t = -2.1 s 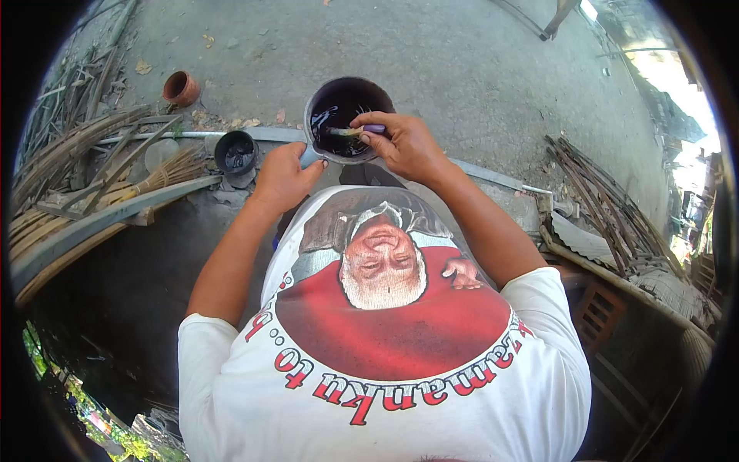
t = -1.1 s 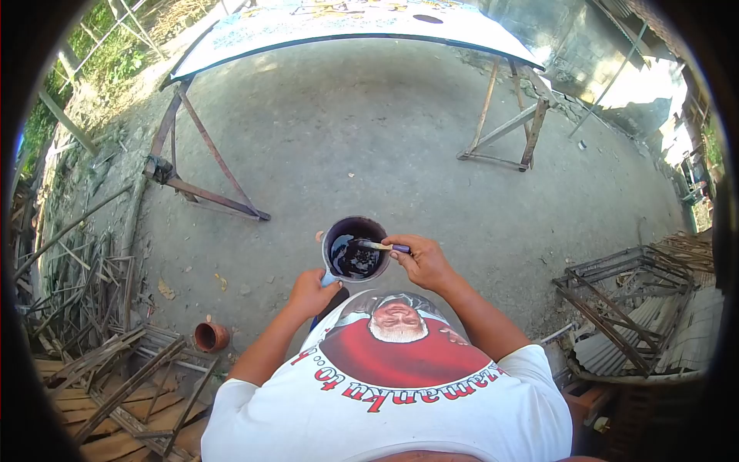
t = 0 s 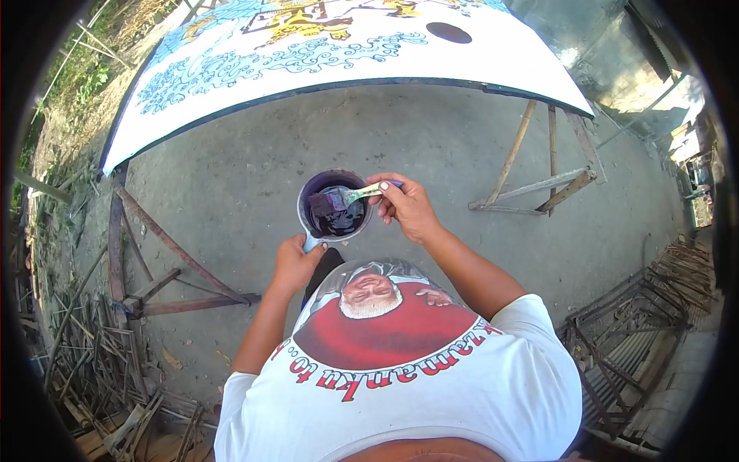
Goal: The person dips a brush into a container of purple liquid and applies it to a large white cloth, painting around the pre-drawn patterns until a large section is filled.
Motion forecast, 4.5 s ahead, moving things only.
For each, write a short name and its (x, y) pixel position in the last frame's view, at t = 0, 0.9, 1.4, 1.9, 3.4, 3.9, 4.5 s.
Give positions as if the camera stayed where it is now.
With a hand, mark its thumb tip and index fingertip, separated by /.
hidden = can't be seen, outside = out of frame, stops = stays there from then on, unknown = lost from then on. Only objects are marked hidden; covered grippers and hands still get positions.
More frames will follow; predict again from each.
plastic dipper with blue handle: (334, 206) (318, 65) (285, 98) (282, 99) (271, 114) (268, 132) (272, 146)
flat paintbrush: (353, 195) (370, 29) (395, 35) (388, 30) (405, 23) (416, 26) (422, 29)
left hand: (322, 243)/(313, 249) (311, 87)/(306, 95) (286, 116)/(281, 121) (281, 115)/(276, 121) (274, 130)/(273, 135) (270, 152)/(269, 157) (274, 167)/(272, 173)
right hand: (382, 182)/(370, 180) (400, 22)/(389, 24) (414, 29)/(408, 33) (403, 24)/(400, 28) (417, 19)/(414, 21) (429, 23)/(425, 25) (435, 25)/(431, 28)

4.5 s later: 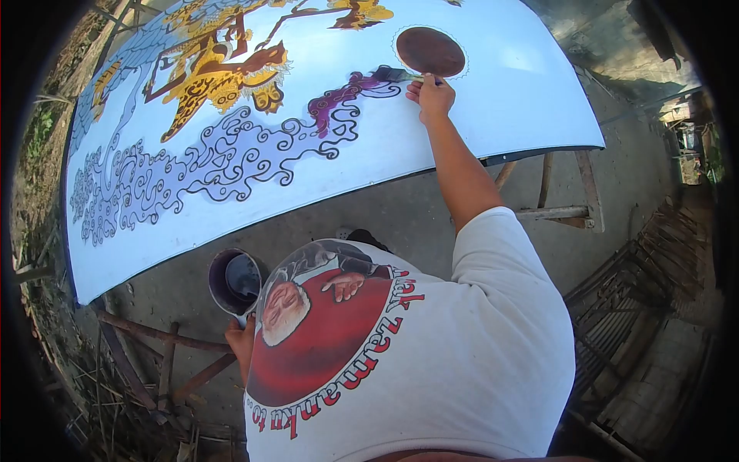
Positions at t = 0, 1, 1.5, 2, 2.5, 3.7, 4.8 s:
plastic dipper with blue handle: (238, 282) (246, 307) (249, 322) (259, 348) (263, 357) (281, 382) (276, 404)
flat paintbrush: (408, 76) (417, 108) (419, 134) (433, 174) (399, 181) (378, 263) (319, 353)
left hand: (249, 312)/(248, 318) (260, 339)/(259, 343) (262, 351)/(262, 358) (272, 375)/(271, 380) (277, 384)/(276, 389) (295, 407)/(294, 410) (286, 426)/(285, 431)
right hand: (428, 72)/(421, 75) (439, 99)/(432, 102) (445, 127)/(437, 129) (460, 166)/(453, 170) (429, 171)/(420, 174) (397, 244)/(390, 247) (363, 349)/(347, 348)

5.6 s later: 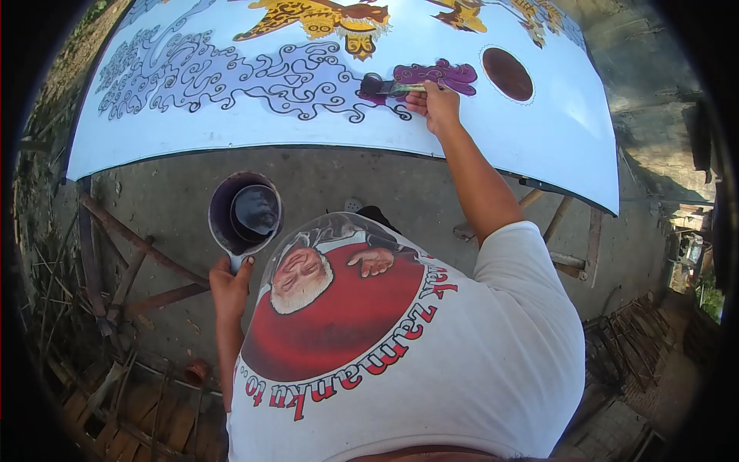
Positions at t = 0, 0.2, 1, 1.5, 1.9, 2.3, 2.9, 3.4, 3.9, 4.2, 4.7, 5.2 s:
flat paintbrush: (397, 87) (407, 82) (434, 92) (459, 105) (425, 90) (399, 82) (429, 102) (432, 110) (453, 98) (454, 113) (451, 108) (381, 95)
right hand: (427, 78)/(419, 83) (435, 75)/(427, 80) (460, 82)/(452, 87) (488, 95)/(478, 99) (454, 84)/(445, 87) (425, 74)/(418, 78) (456, 87)/(450, 92) (461, 99)/(452, 102) (477, 91)/(469, 96) (482, 99)/(476, 105) (477, 96)/(469, 103) (406, 82)/(399, 89)

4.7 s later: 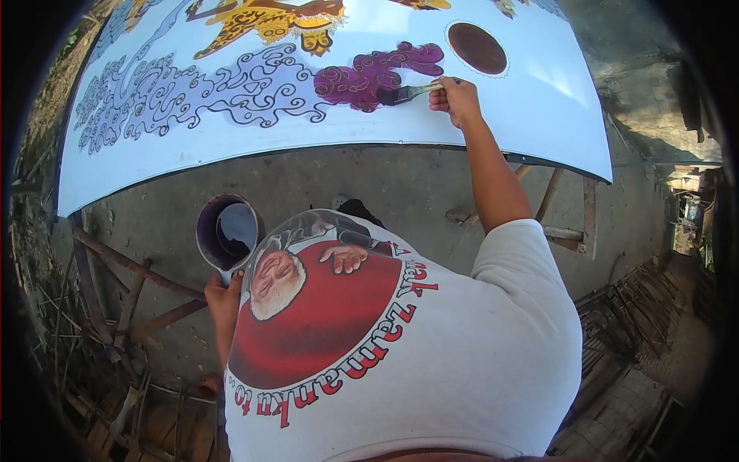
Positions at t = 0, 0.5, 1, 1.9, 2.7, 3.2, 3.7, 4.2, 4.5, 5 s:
plastic dipper with blue handle: (229, 233) (232, 226) (229, 230) (214, 221) (182, 207) (176, 244) (184, 246) (188, 250) stops
flat paintbrush: (415, 91) (339, 90) (354, 90) (223, 224) (297, 88) (268, 70) (267, 58) (291, 57) (302, 53) (298, 60)
left hand: (237, 268)/(234, 282) (240, 263)/(237, 270) (237, 267)/(233, 275) (218, 267)/(210, 268) (187, 253)/(185, 261) (189, 276)/(189, 287) (197, 278)/(198, 287) stops
right hand: (439, 76)/(433, 84) (362, 73)/(357, 81) (376, 69)/(372, 78) (221, 213)/(223, 208) (321, 72)/(315, 78) (287, 56)/(283, 62) (285, 45)/(281, 51) (308, 46)/(304, 51) (321, 42)/(316, 47) (318, 51)/(315, 55)

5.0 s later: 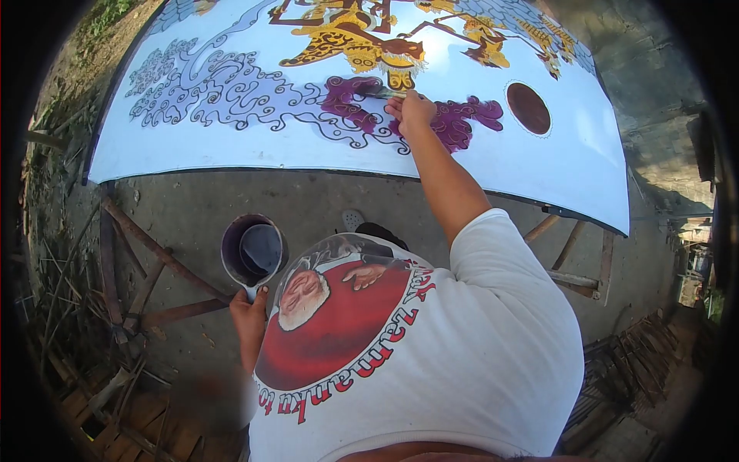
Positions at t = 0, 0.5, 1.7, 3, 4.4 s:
flat paintbrush: (389, 92) (387, 104) (417, 116) (417, 125) (400, 131)
right hand: (409, 89)/(404, 91) (410, 94)/(407, 98) (439, 109)/(433, 113) (435, 105)/(430, 113) (428, 113)/(420, 120)

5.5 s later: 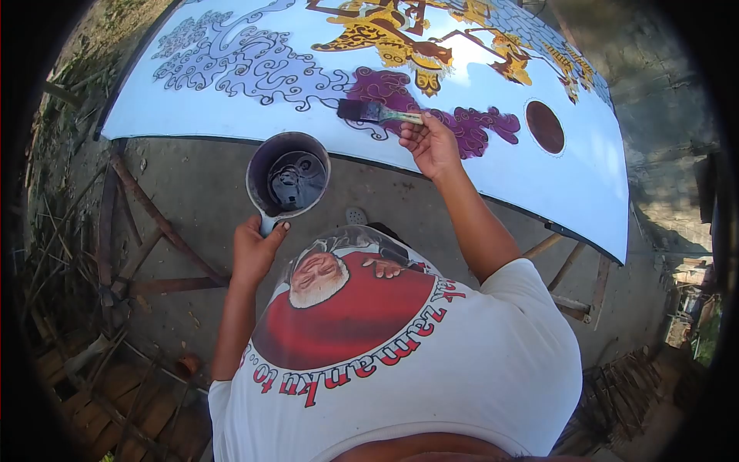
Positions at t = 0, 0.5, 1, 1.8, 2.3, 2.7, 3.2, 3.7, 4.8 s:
plastic dipper with blue handle: (288, 176) (269, 195) (258, 202) (263, 201) (264, 199) (263, 200) (265, 202) (267, 202) (247, 176)
flat paintbrush: (385, 113) (358, 85) (382, 81) (374, 93) (367, 114) (392, 109) (402, 132) (352, 89) (260, 165)
left hand: (284, 223)/(277, 229) (275, 236)/(270, 243) (270, 235)/(268, 243) (274, 234)/(273, 241) (271, 231)/(269, 239) (271, 232)/(268, 242) (271, 236)/(268, 242) (272, 235)/(268, 244) (246, 221)/(237, 233)
right hand: (425, 111)/(410, 112) (385, 72)/(379, 78) (403, 63)/(398, 70) (384, 67)/(381, 75) (383, 82)/(378, 90) (404, 86)/(401, 94) (421, 104)/(415, 112) (375, 78)/(369, 84) (261, 154)/(258, 152)

